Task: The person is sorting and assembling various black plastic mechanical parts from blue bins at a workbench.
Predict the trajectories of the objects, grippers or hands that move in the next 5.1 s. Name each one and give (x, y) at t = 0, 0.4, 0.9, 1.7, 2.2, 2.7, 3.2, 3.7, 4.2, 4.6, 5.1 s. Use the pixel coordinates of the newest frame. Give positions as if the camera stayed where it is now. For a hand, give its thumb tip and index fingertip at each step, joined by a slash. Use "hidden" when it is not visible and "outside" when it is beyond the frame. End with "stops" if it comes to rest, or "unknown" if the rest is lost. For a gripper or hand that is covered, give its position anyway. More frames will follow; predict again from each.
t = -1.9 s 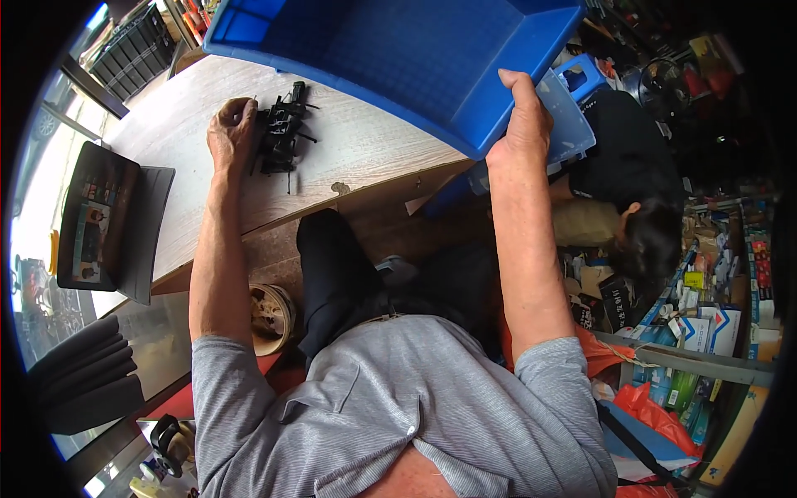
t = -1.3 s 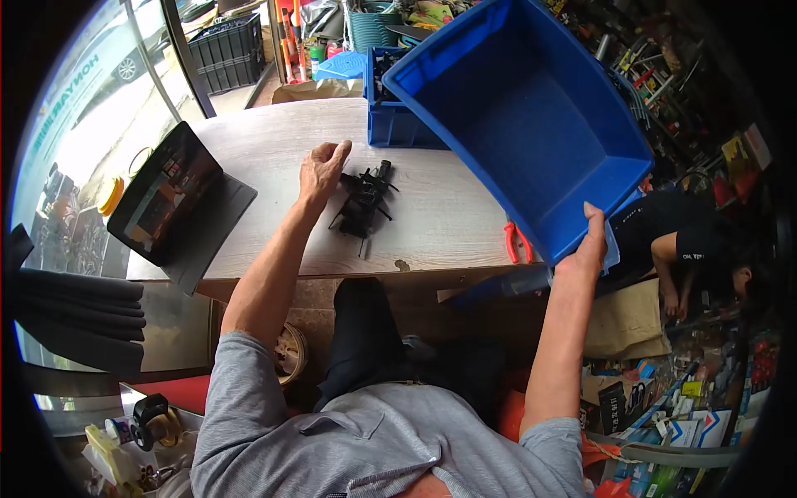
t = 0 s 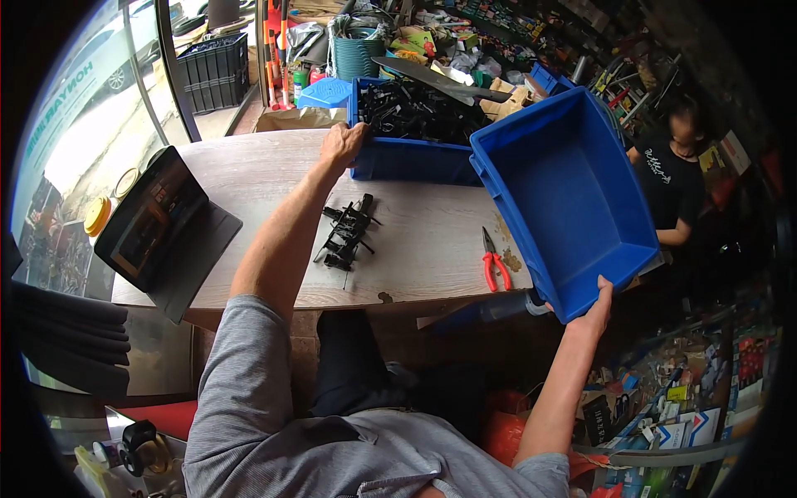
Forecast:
empty blue bin: (567, 205) (562, 211) (561, 210) (541, 205) (529, 197) (516, 191) (514, 188) (509, 176) (492, 169) (472, 163) (461, 150)
blue bin full of black parts: (417, 131) (413, 129) (384, 130) (335, 132) (316, 134) (306, 134) (299, 133) (290, 137) (293, 134) (274, 135) (271, 139)
left hand: (363, 123)/(356, 138) (352, 123)/(341, 139) (310, 120)/(303, 137) (251, 129)/(251, 144) (232, 131)/(232, 148) (223, 135)/(224, 148) (217, 134)/(218, 147) (299, 164)/(295, 140) (295, 150)/(288, 130) (272, 151)/(267, 130) (279, 150)/(271, 133)
right hand: (603, 273)/(593, 271) (600, 280)/(591, 277) (598, 279)/(590, 280) (587, 270)/(583, 271) (581, 259)/(575, 258) (572, 250)/(565, 251) (570, 243)/(564, 247) (566, 230)/(562, 233) (553, 211)/(549, 220) (537, 189)/(536, 198) (523, 170)/(519, 177)

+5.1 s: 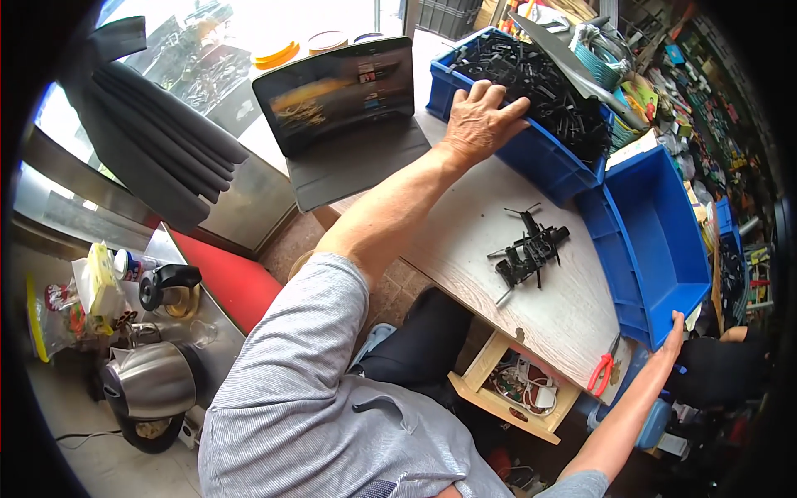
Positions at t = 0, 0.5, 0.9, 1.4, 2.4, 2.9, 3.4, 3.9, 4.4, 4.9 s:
empty blue bin: (648, 247) (642, 238) (638, 238) (639, 235) (633, 226) (633, 224) (634, 221) (638, 221) (645, 228) (645, 228)
right hand: (677, 308)/(668, 307) (674, 300)/(669, 299) (671, 296)/(670, 298) (672, 305)/(670, 306) (675, 288)/(675, 280) (677, 282)/(681, 273) (679, 280)/(680, 276) (683, 306)/(677, 310) (656, 333)/(648, 326) (636, 339)/(628, 335)

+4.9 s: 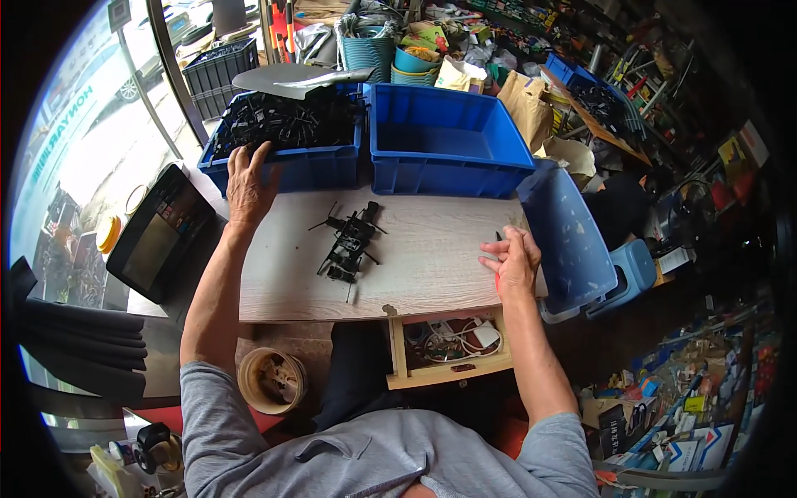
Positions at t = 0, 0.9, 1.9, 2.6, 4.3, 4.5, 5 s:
metal shovel head: (296, 80) (293, 79) (304, 79) (325, 76) (417, 97) (401, 91) hidden
left hand: (274, 166)/(267, 141) (299, 96)/(299, 103) (288, 91)/(290, 94) (311, 94)/(311, 95) (399, 115)/(403, 119) (390, 110)/(394, 112) (351, 149)/(349, 137)
right hand: (510, 227)/(503, 230) (479, 244)/(479, 246) (475, 247)/(474, 249) (474, 247)/(474, 249) (480, 247)/(479, 250) stops

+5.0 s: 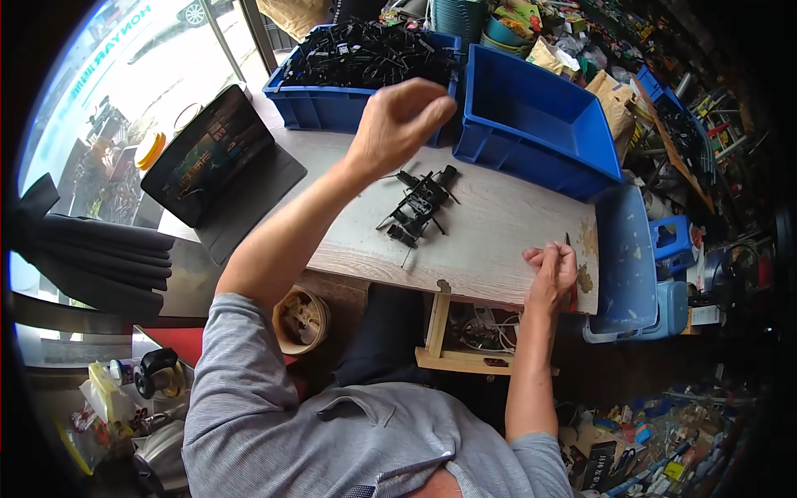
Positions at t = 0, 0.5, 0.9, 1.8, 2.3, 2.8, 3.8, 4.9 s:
wooden drawer: (479, 339) (479, 339) (479, 339) (491, 340) (494, 337) (482, 308) hidden hidden
small pile of black plastic parts: (418, 204) (410, 177) (371, 164) (363, 167) stops
left hand: (453, 108)/(450, 94) (416, 200)/(427, 176) (417, 186)/(417, 162) (451, 362)/(471, 324) (450, 368)/(487, 334) (464, 311)/(488, 291) (366, 47)/(329, 17) (377, 47)/(354, 40)

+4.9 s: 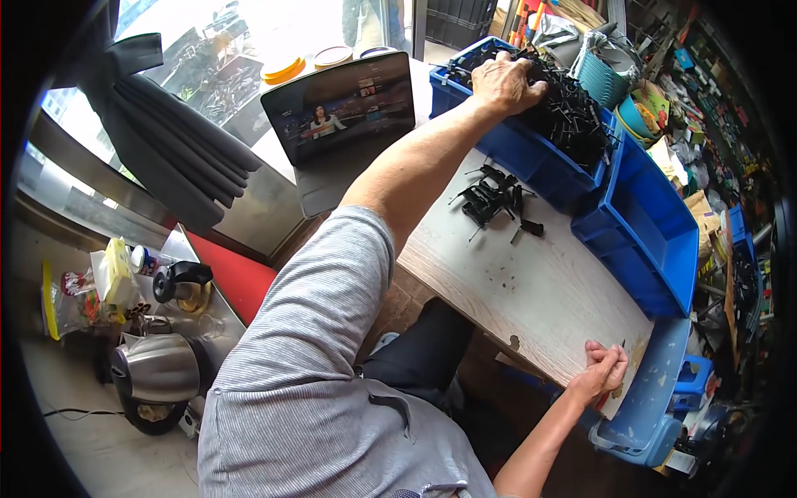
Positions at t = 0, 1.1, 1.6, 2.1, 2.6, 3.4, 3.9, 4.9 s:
handful of black plastic parts: hidden hidden hidden hidden hidden (522, 80) (524, 80) (535, 69)
left hand: (547, 89)/(525, 70) (548, 99)/(531, 75) (547, 103)/(532, 75) (540, 104)/(531, 73) (542, 104)/(528, 73) (539, 100)/(524, 69) (540, 97)/(526, 72) (551, 77)/(542, 56)

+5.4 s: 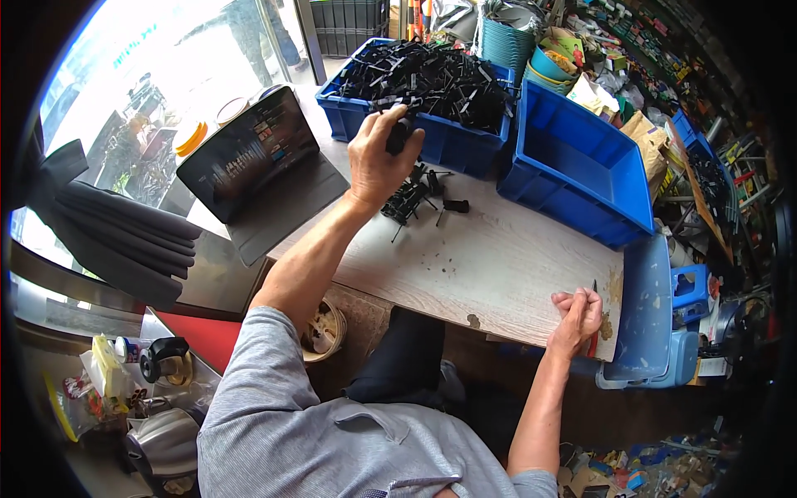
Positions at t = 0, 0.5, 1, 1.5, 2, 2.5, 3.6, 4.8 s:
left hand: (420, 133)/(405, 108) (438, 183)/(422, 150) (483, 132)/(468, 77) (472, 116)/(473, 76) (469, 113)/(477, 85) (469, 97)/(470, 70) (451, 204)/(438, 170) (496, 119)/(514, 79)

